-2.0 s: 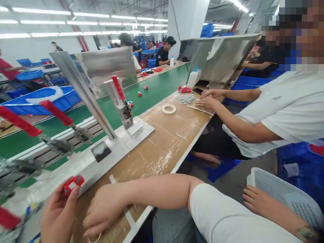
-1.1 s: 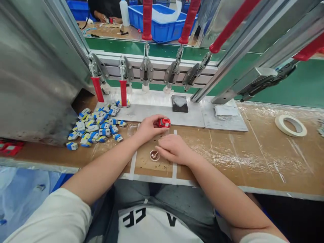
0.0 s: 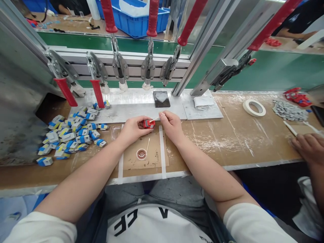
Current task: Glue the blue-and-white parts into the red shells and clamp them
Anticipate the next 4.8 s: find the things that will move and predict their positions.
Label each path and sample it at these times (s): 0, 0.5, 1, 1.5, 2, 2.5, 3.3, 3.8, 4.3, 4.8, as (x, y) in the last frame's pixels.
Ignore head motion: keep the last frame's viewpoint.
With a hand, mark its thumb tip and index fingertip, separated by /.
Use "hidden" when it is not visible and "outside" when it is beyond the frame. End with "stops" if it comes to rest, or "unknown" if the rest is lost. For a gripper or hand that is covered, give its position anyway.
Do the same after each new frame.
red plastic shell: (148, 124) (148, 124) (149, 126) (145, 118) hidden hidden (138, 126) (144, 118) (143, 117) (146, 116)
blue-and-white part: hidden hidden hidden hidden hidden (98, 114) (150, 125) (159, 114) (156, 116) (154, 117)
cotton swab: (155, 120) (158, 121) (157, 121) (145, 154) (142, 153) stops
left hand: (154, 131)/(153, 121) (155, 130)/(152, 121) (155, 132)/(153, 123) (151, 124)/(147, 116) unknown
right hand: (159, 112)/(166, 123) (162, 114)/(170, 123) (160, 115)/(166, 125) (145, 150)/(157, 152) (96, 127)/(99, 129) (109, 115)/(108, 105) (152, 129)/(148, 127) (162, 114)/(155, 110) (157, 118)/(153, 112) (151, 121)/(152, 117)

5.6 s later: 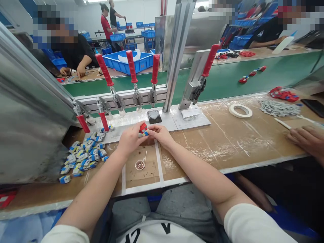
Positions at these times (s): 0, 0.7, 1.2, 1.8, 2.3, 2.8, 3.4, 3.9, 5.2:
red plastic shell: (143, 128) (155, 130) (154, 120) (151, 114) stops
red plastic shell: (6, 199) (6, 199) (6, 199) (6, 199) (6, 199) (6, 199) (6, 199) outside (144, 139)
red plastic shell: outside outside outside outside outside outside outside outside (134, 124)
blue-and-white part: (146, 133) (157, 136) (154, 126) (148, 118) hidden hidden (151, 118) stops
red-handled toggle clamp lever: (155, 69) (155, 69) (155, 69) (155, 69) (156, 98) (156, 109) (154, 113) stops
left hand: (147, 134)/(144, 123) (165, 141)/(158, 123) (155, 128)/(159, 117) (156, 117)/(152, 113) (156, 115)/(154, 110) (154, 117)/(154, 110) (68, 171)/(70, 175) (12, 200)/(7, 198) (147, 143)/(147, 134)
right hand: (146, 131)/(145, 129) (160, 135)/(148, 129) (153, 127)/(150, 123) (163, 89)/(166, 83) (155, 94)/(157, 111) (145, 127)/(154, 129) (151, 139)/(156, 145) (145, 153)/(154, 154) (140, 163)/(146, 165)

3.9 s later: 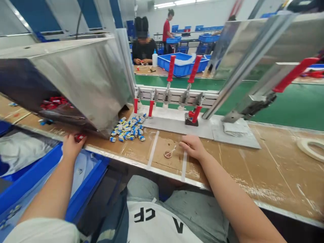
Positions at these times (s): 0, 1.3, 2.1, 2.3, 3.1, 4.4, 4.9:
red plastic shell: (79, 138) (177, 133) (177, 134) (176, 134) (176, 135) hidden (176, 131)
red plastic shell: (76, 136) (171, 116) stops
cotton swab: (169, 153) (169, 152) (180, 143) (185, 133) (184, 134) (170, 150) (170, 150)
left hand: (89, 134)/(86, 133) (180, 137)/(182, 129) (181, 140)/(181, 135) stops
right hand: (180, 143)/(185, 148) (170, 150)/(175, 154) (181, 136)/(188, 144) (189, 127)/(193, 136) (187, 128)/(192, 136) (143, 134)/(150, 135) (174, 118)/(175, 119)

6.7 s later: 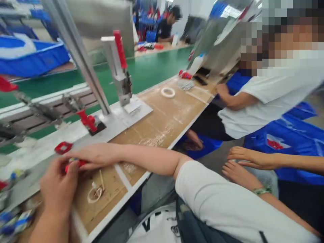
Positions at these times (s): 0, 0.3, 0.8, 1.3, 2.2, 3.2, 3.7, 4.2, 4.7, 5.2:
red plastic shell: (74, 165) (81, 160) (77, 173) (75, 173) (70, 172) (92, 129) (90, 128) (90, 129) (89, 129) (89, 131)
red plastic shell: (63, 147) (63, 147) (63, 147) (63, 147) (63, 147) (63, 147) (63, 147) (63, 147) (63, 147) (70, 156)
red-handled toggle clamp lever: (87, 122) (87, 122) (87, 122) (92, 127) (62, 73) (59, 81) (80, 109) (88, 129) (93, 123) (92, 130)
left hand: (76, 166)/(77, 162) (77, 165)/(81, 170) (92, 170)/(88, 162) unknown
right hand: (78, 175)/(65, 166) (78, 178)/(65, 166) (83, 163)/(81, 145) (93, 124)/(98, 125) (96, 125)/(97, 129) outside/(17, 50) (47, 112)/(79, 119) (77, 142)/(94, 141) (92, 146)/(98, 144) (86, 173)/(99, 167)

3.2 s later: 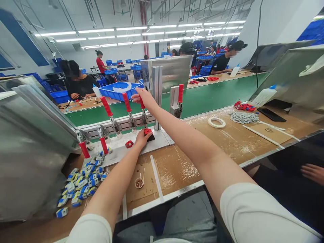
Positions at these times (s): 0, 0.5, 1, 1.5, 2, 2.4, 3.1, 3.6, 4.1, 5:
red plastic shell: (129, 144) (129, 144) (129, 144) (129, 144) (131, 145) (137, 154) (140, 158) stops
cotton swab: (140, 181) (140, 181) (140, 181) (140, 181) (140, 181) (140, 180) (141, 180) (145, 153) (145, 155) (142, 176)
red-handled toggle clamp lever: (142, 102) (150, 119) (149, 131) (150, 128) (149, 132) stops
left hand: (151, 132)/(148, 131) (150, 131)/(147, 130) (150, 131)/(148, 130) (150, 134)/(148, 128) (134, 148)/(133, 143) (142, 157)/(140, 149) (144, 162)/(144, 156) stops
right hand: (137, 86)/(137, 90) (142, 118)/(150, 124) (144, 137)/(152, 139) (146, 143)/(149, 143) (141, 158)/(148, 158) (138, 180)/(146, 178) (138, 176)/(148, 174) (146, 147)/(154, 153) (145, 150)/(153, 153) (140, 170)/(151, 171)

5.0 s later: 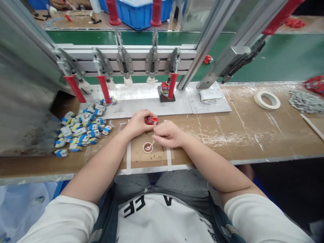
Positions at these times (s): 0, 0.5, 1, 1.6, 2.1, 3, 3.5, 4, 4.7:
red plastic shell: (165, 86) (165, 86) (165, 86) (165, 86) (165, 86) (165, 86) (165, 86) (165, 86) (168, 80)
red plastic shell: (152, 120) (151, 119) (149, 119) (150, 113) (150, 114) (167, 104) (156, 104) (159, 103) (162, 101)
blue-and-white part: hidden hidden (129, 101) (161, 110) (157, 112) hidden hidden hidden hidden
red-handled toggle clamp lever: (172, 86) (172, 86) (172, 86) (172, 86) (172, 86) (172, 86) (168, 84) outside outside
right hand: (153, 135)/(165, 139) (110, 131)/(109, 129) (127, 106)/(127, 104) (160, 115)/(160, 106) (157, 116)/(152, 108) (160, 104)/(157, 100) (174, 94)/(177, 99) outside (173, 94)/(179, 89)

